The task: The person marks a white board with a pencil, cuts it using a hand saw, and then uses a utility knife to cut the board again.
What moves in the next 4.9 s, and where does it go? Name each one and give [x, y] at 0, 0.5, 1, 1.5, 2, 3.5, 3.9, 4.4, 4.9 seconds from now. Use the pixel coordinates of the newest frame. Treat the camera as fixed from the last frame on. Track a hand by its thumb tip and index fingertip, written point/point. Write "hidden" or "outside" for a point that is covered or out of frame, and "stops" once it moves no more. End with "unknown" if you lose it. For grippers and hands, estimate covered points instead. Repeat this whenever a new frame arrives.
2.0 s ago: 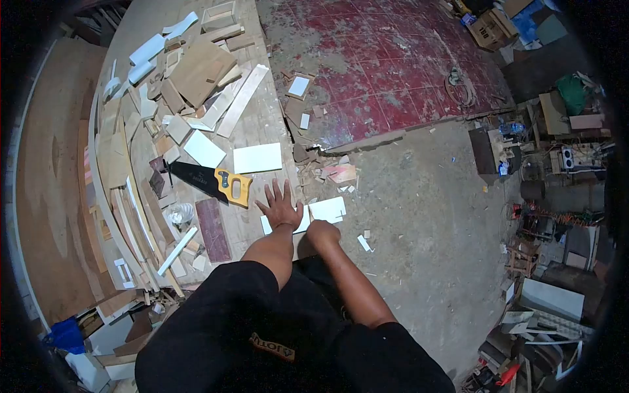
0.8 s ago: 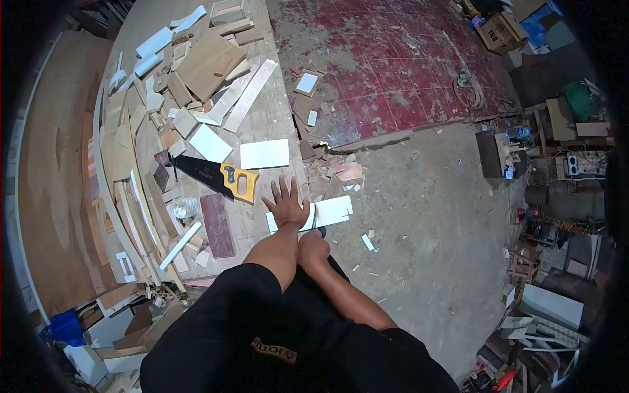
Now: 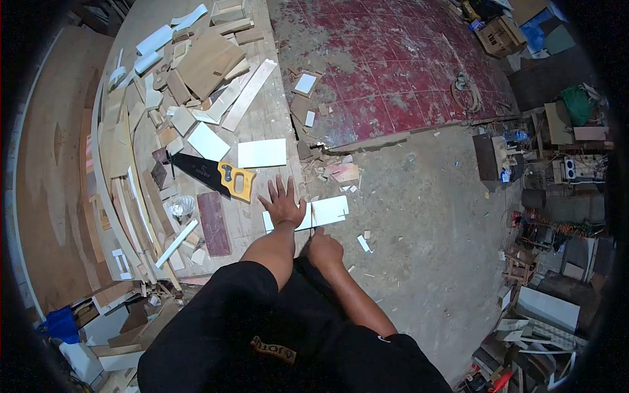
right hand: [315, 243]/[321, 235] [314, 240]/[319, 235] [307, 247]/[314, 241] [295, 249]/[306, 243] [316, 239]/[319, 233] [314, 227]/[318, 229] [313, 249]/[319, 249] [276, 260]/[283, 246] [289, 254]/[305, 251]

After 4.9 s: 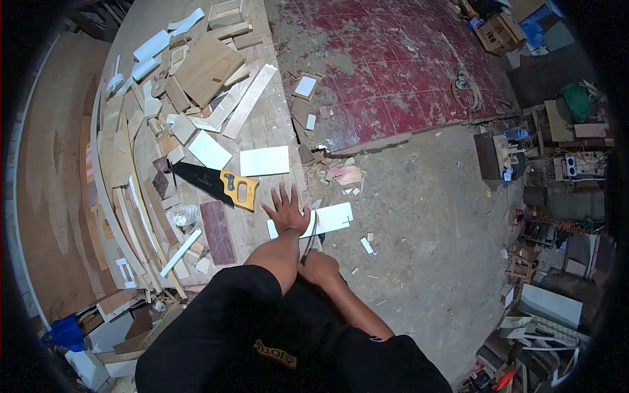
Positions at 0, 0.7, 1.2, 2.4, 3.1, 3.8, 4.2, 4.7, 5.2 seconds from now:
thin dark hacksaw blade: [313, 236] [318, 230] [317, 218] [317, 222] [317, 221] [318, 222] [318, 230] [319, 228] [319, 224]
right hand: [294, 263]/[310, 260] [326, 253]/[329, 251] [317, 234]/[321, 234] [318, 240]/[320, 241] [318, 236]/[322, 236] [318, 240]/[323, 239] [325, 249]/[328, 249] [324, 246]/[327, 246] [324, 245]/[327, 244]

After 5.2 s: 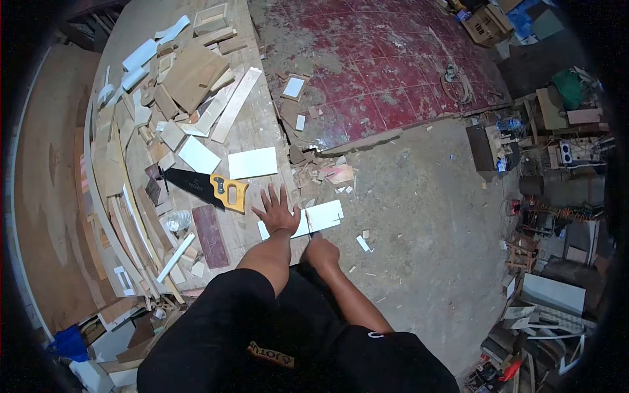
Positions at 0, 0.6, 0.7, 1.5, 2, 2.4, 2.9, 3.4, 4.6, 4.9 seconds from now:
right hand: [314, 243]/[318, 243] [310, 237]/[313, 235] [310, 235]/[314, 233] [321, 257]/[324, 257] [318, 256]/[321, 255] [313, 238]/[316, 238] [314, 239]/[316, 239] [311, 233]/[314, 232] [311, 243]/[316, 242] [306, 225]/[309, 226]

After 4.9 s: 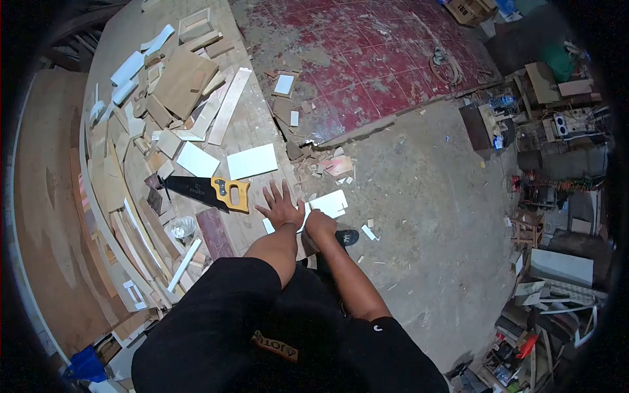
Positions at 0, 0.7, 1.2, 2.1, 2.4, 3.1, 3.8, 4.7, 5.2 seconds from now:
thin dark hacksaw blade: [311, 206] [312, 217] [312, 213] [312, 209] [313, 224] [322, 221] [316, 235] [319, 235] [351, 218]
right hand: [311, 218]/[315, 218] [320, 237]/[324, 235] [317, 233]/[320, 232] [316, 222]/[320, 222] [321, 245]/[328, 245] [328, 249]/[333, 248] [331, 266]/[335, 261] [332, 265]/[335, 261] [349, 254]/[351, 252]

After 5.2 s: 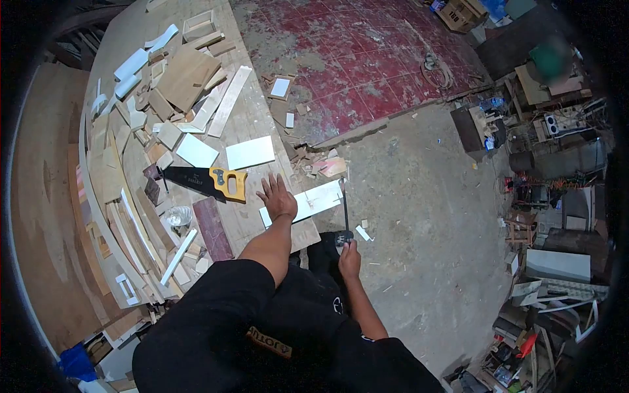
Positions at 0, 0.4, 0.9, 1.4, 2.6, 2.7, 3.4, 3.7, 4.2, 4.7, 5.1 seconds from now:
thin dark hacksaw blade: [346, 208] [312, 226] [318, 216] [307, 204] [313, 207] [314, 206] [308, 201] stops
left hand: [286, 193]/[277, 175] [286, 193]/[278, 175] [286, 193]/[278, 175] [289, 191]/[277, 175] [298, 192]/[277, 172] [298, 191]/[276, 172] unknown
right hand: [345, 243]/[347, 242] [328, 256]/[330, 252] [332, 247]/[335, 244] [324, 240]/[329, 236] [325, 228]/[326, 226] [325, 227]/[325, 227] [313, 218]/[315, 218] [313, 223]/[314, 224] [315, 219]/[316, 220] [316, 222]/[319, 223] [301, 229]/[308, 231]

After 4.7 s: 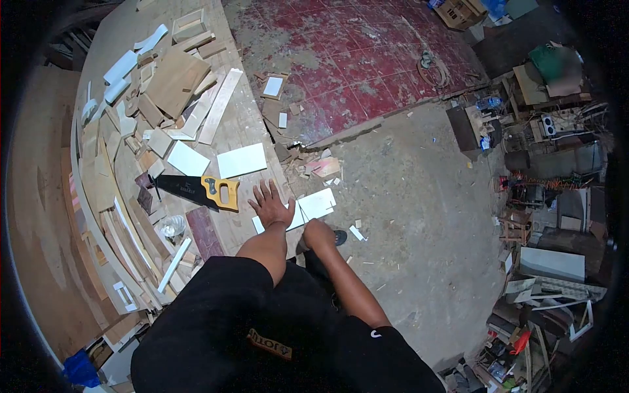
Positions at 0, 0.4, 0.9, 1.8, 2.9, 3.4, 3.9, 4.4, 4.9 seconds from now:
right hand: [309, 232]/[312, 232] [294, 241]/[301, 242] [292, 245]/[297, 244] [296, 244]/[300, 242] [305, 226]/[306, 225] [303, 225]/[305, 224] [303, 230]/[305, 227] [310, 237]/[313, 236] [304, 229]/[309, 233]

